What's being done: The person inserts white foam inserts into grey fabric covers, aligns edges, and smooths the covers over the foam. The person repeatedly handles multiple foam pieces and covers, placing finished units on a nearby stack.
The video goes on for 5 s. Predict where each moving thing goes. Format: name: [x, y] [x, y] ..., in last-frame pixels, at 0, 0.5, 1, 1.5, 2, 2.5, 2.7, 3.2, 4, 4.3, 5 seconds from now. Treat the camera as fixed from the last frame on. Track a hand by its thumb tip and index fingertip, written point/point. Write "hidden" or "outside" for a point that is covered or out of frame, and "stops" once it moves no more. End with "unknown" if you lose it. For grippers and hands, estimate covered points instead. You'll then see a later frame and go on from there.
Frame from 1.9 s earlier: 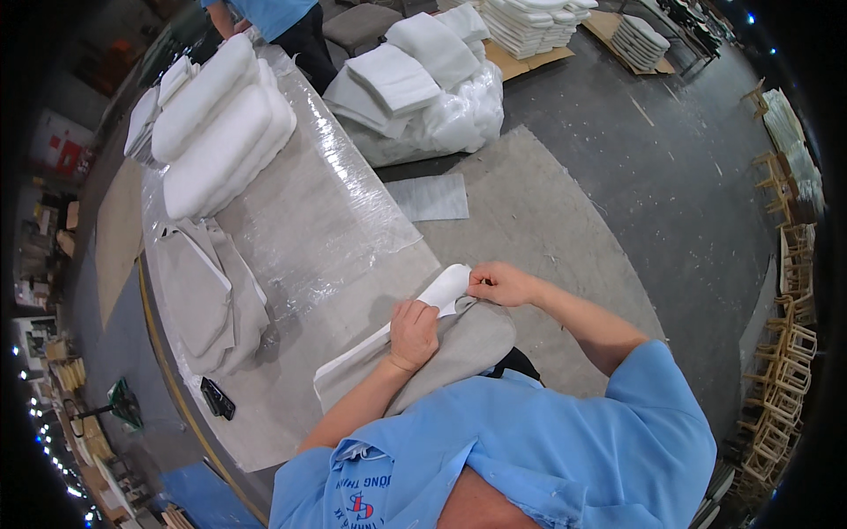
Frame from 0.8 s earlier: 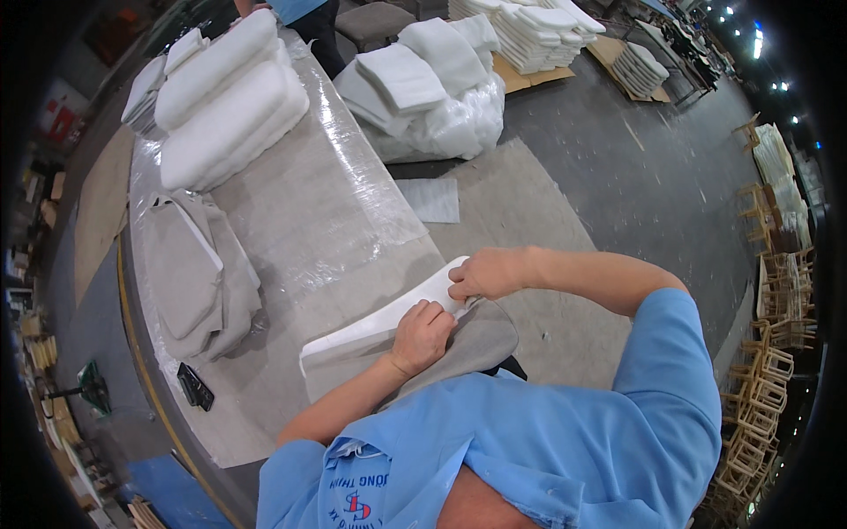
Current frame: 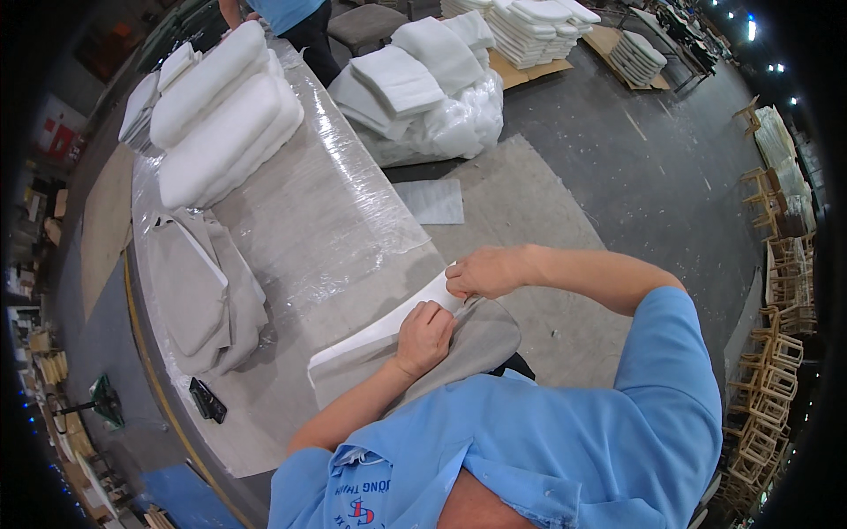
grey fabric cover with foam insert: [413, 350] [423, 339] [418, 330] [437, 331] [452, 333] [465, 336] [458, 329] [461, 337] [444, 321] [452, 321] [467, 323]
left hand: [454, 321]/[447, 322] [425, 278]/[420, 277] [426, 263]/[425, 271] [440, 266]/[434, 275] [453, 276]/[444, 285] [464, 269]/[458, 282] [458, 266]/[453, 278] [468, 264]/[461, 274] [464, 260]/[457, 274] [463, 262]/[455, 268] [476, 262]/[472, 278]
right hand: [470, 294]/[466, 293] [446, 267]/[443, 260] [490, 255]/[460, 255] [500, 266]/[472, 266] [493, 260]/[469, 268] [488, 281]/[471, 284] [497, 275]/[476, 281] [479, 289]/[465, 297] [470, 290]/[467, 294] [484, 286]/[482, 286] [501, 273]/[496, 271]

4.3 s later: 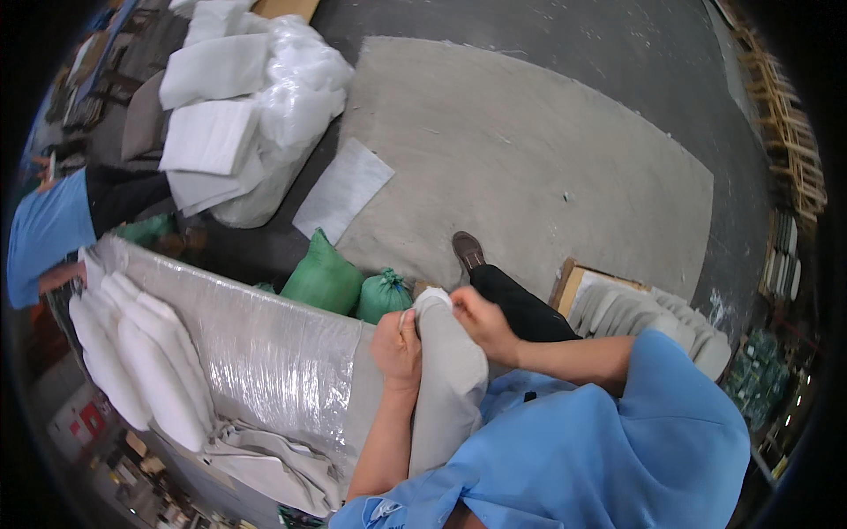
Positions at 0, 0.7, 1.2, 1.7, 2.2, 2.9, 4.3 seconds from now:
grey fabric cover with foam insert: [446, 384] [458, 394] [469, 399] [471, 406] [475, 404] [462, 412] [491, 358]
left hand: [410, 311]/[409, 317] [421, 308]/[431, 328] [464, 348]/[457, 352] [480, 356]/[466, 355] [475, 345]/[464, 351] [469, 347]/[459, 352] [475, 277]/[474, 285]
right hand: [452, 309]/[451, 305] [455, 306]/[449, 302] [481, 325]/[477, 328] [466, 328]/[457, 329] [464, 299]/[458, 303] [466, 320]/[460, 324] [482, 271]/[485, 275]

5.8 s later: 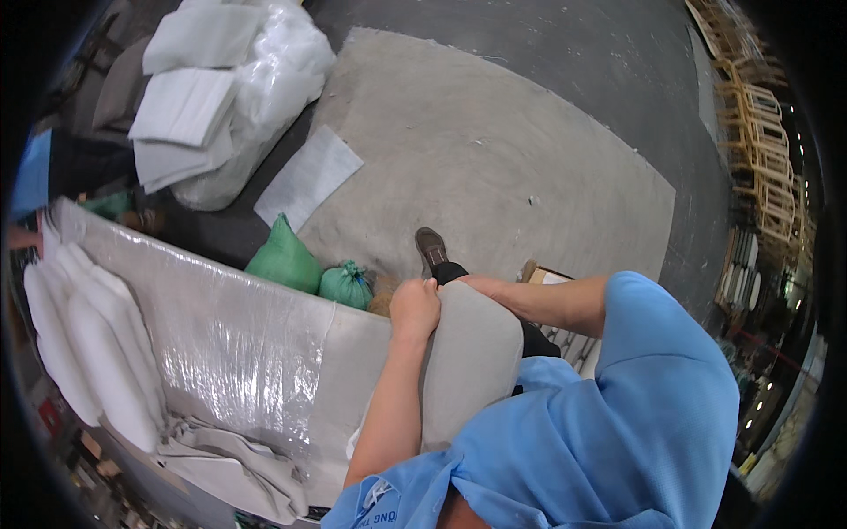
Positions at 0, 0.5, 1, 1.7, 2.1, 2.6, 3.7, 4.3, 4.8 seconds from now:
grey fabric cover with foam insert: [463, 366] [452, 363] [430, 354] [402, 393] [356, 427] [306, 411] [396, 410] [400, 381] [418, 380]
left hand: [432, 278]/[427, 292] [430, 281]/[420, 291] [409, 318]/[395, 307] [349, 430]/[347, 415] [265, 468]/[252, 437] [268, 428]/[279, 398] [406, 306]/[411, 301] [403, 259]/[411, 271] [450, 271]/[424, 285]
right hand: [437, 290]/[434, 299] [461, 249]/[448, 288] [430, 230]/[435, 264] [465, 407]/[416, 416] [406, 417]/[365, 386] [412, 511]/[361, 472] [431, 355]/[425, 340] [419, 316]/[423, 301] [431, 312]/[427, 318]

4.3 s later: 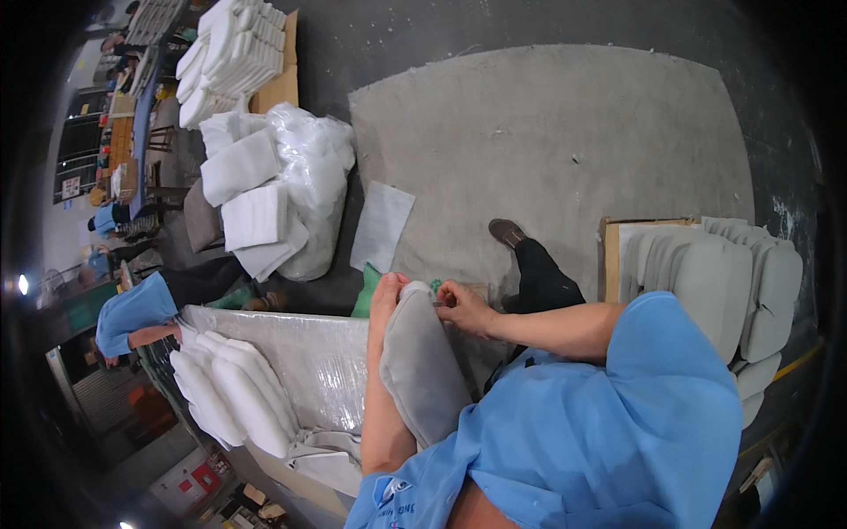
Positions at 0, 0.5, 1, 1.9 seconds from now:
grey fabric cover with foam insert: [422, 366] [431, 363] [427, 367] [452, 351]
left hand: [392, 275]/[409, 281] [436, 272]/[424, 288] [439, 295]/[424, 299] [429, 276]/[431, 290]
right hand: [431, 313]/[436, 300] [442, 307]/[443, 313] [437, 294]/[430, 304] [434, 274]/[432, 284]

